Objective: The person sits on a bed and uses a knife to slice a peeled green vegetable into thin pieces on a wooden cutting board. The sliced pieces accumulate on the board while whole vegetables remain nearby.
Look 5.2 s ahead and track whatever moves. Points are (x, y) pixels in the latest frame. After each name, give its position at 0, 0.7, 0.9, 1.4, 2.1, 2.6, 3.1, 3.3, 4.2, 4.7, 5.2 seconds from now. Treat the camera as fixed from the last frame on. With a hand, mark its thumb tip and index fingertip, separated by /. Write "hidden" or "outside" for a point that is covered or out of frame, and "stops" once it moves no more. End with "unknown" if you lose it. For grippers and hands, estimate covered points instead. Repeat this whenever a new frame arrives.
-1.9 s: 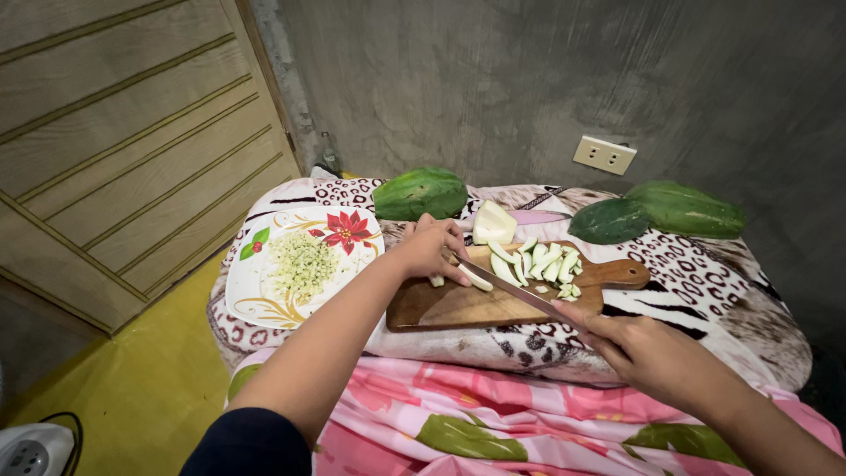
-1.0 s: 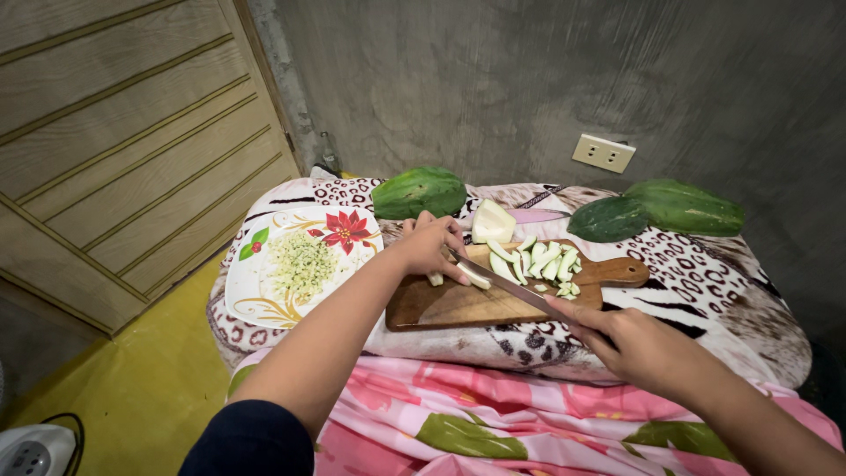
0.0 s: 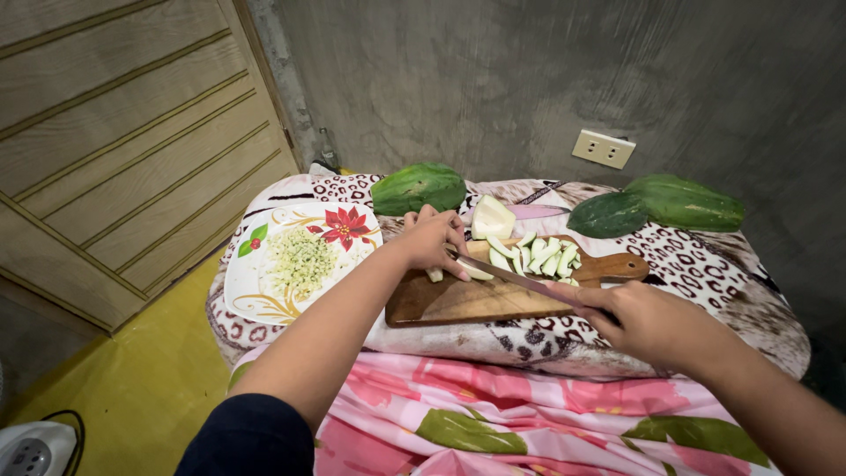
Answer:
left hand: (462, 285)/(462, 260) (463, 284)/(462, 260) (462, 285)/(460, 261) (463, 286)/(462, 261) (459, 289)/(469, 250) (439, 287)/(444, 247) stops

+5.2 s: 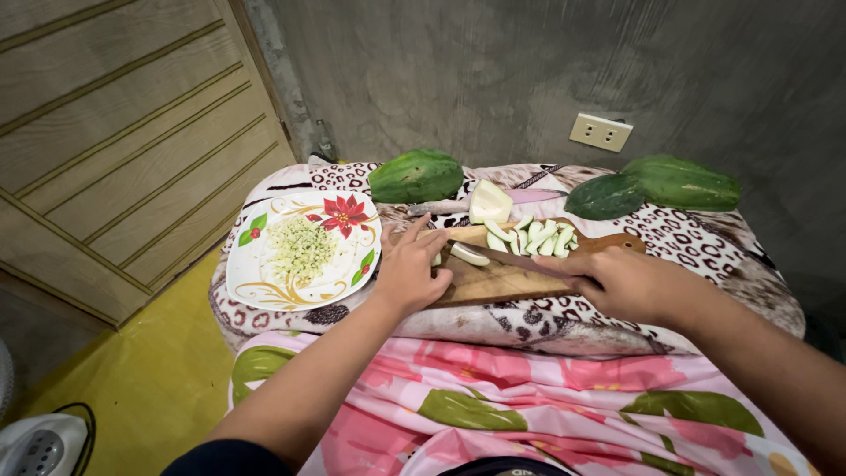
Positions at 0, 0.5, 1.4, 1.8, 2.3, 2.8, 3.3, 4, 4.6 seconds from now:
large kitchen knife with black handle: (539, 268) (539, 281) (518, 293) (512, 294) (506, 284) (508, 293) (545, 275) (553, 270) (536, 278)
narrow strip of pale green vegetable: (469, 255) (469, 255) (476, 239) hidden hidden hidden (467, 241) (465, 237) (471, 244)
left hand: (443, 272)/(444, 235) (448, 272)/(448, 232) (465, 233)/(454, 232) (470, 233)/(461, 234) (470, 234)/(461, 233) (470, 234)/(460, 232) (454, 239)/(450, 230) (467, 253)/(452, 241) (474, 241)/(462, 236)
right hand: (567, 293)/(524, 256) (570, 309)/(538, 271) (526, 320)/(541, 328) (517, 314)/(532, 322) (505, 295)/(520, 304) (510, 311)/(521, 317) (549, 304)/(551, 324) (557, 305)/(555, 324) (545, 313)/(542, 328)

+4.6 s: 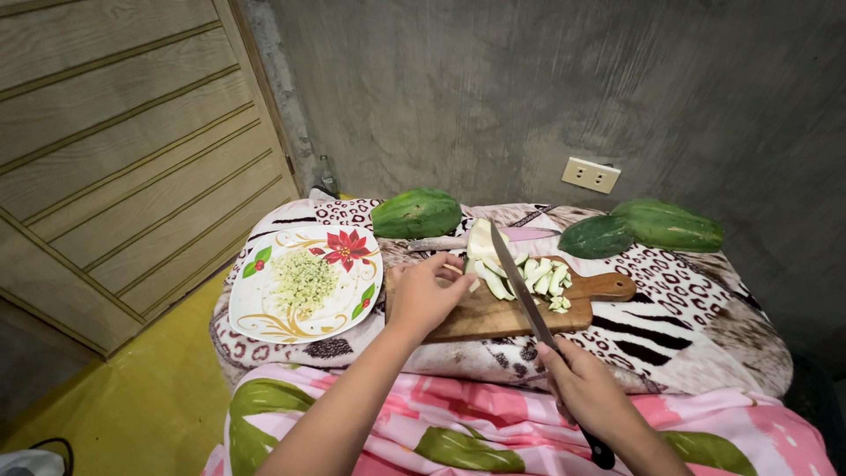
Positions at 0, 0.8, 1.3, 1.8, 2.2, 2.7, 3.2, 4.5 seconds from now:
large kitchen knife with black handle: (534, 316) (538, 314) (542, 316) (528, 319) (543, 310) (539, 323) (540, 322) (505, 318)
narrow strip of pale green vegetable: (471, 282) (467, 289) (472, 285) (444, 294) (457, 289) (465, 287) (470, 287) hidden
left hand: (473, 278)/(462, 273) (440, 280)/(444, 271) (457, 299)/(448, 283) (429, 303)/(430, 292) (451, 296)/(446, 288) (456, 296)/(457, 287) (442, 284)/(467, 284) (428, 296)/(437, 272)
right hand: (543, 352)/(540, 367) (546, 350)/(543, 365) (548, 350)/(549, 369) (531, 340)/(528, 337) (549, 339)/(555, 337) (550, 363)/(552, 368) (552, 368)/(552, 364) (513, 355)/(513, 357)

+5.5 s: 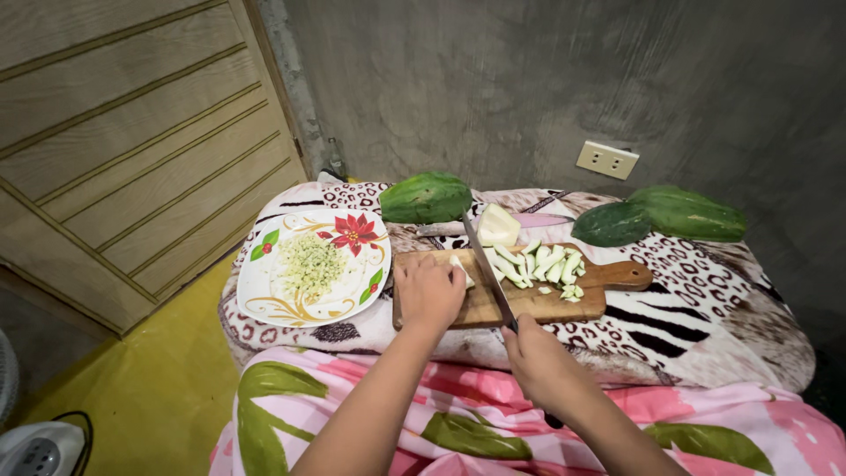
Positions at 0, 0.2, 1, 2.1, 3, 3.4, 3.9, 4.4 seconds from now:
large kitchen knife with black handle: (502, 304) (489, 309) (491, 309) (498, 315) (486, 316) (504, 308) (515, 305) (542, 297)
right hand: (505, 333)/(520, 343) (492, 331)/(508, 339) (497, 336)/(512, 342) (503, 339)/(517, 341) (490, 337)/(504, 333) (518, 328)/(521, 354) (538, 326)/(542, 359) (566, 316)/(566, 350)

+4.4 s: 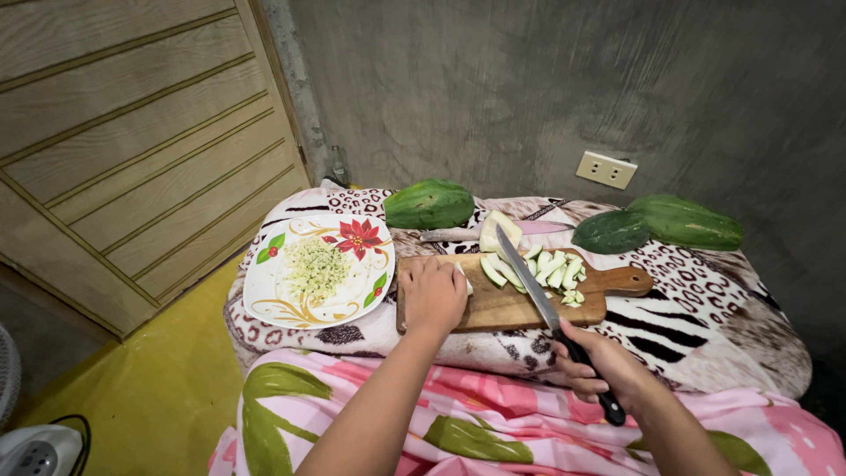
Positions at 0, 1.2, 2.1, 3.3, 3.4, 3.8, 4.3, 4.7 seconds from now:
large kitchen knife with black handle: (542, 301) (510, 310) (494, 312) stops
left hand: (459, 272)/(450, 276) (487, 296)/(487, 274) (456, 275)/(447, 277) stops
right hand: (566, 321)/(566, 353) (525, 338)/(546, 339) (503, 334)/(515, 361) (507, 341)/(528, 363) (509, 338)/(528, 356) (510, 341)/(528, 359) (509, 340)/(528, 361) (509, 342)/(529, 350)

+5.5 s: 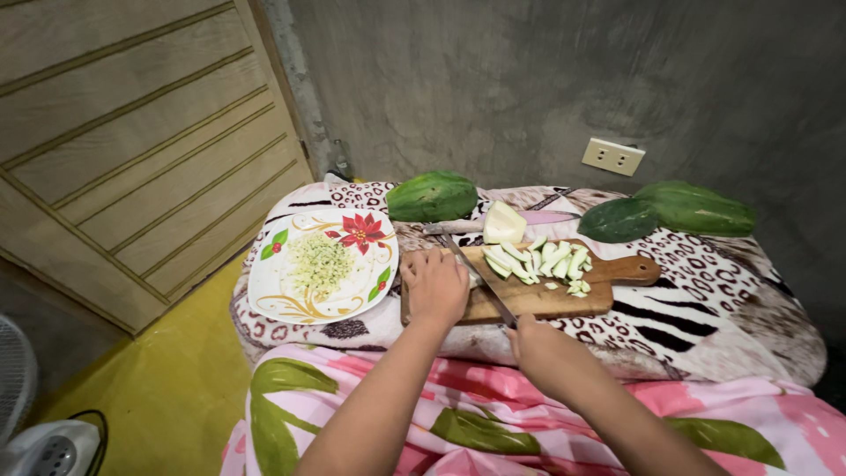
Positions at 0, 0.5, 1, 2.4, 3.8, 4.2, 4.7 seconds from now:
large kitchen knife with black handle: (498, 305) (491, 304) (498, 308) (536, 291) (493, 311) (498, 298) (496, 311)
left hand: (461, 266)/(450, 265) (462, 270)/(451, 269) (462, 275)/(450, 269) (442, 280)/(482, 273) (451, 267)/(446, 271) (441, 265)/(434, 258) (448, 275)/(446, 258)
right hand: (509, 332)/(528, 339) (502, 332)/(518, 336) (500, 330)/(519, 332) (542, 325)/(562, 318) (505, 344)/(515, 338) (512, 335)/(503, 287) (513, 342)/(503, 300)

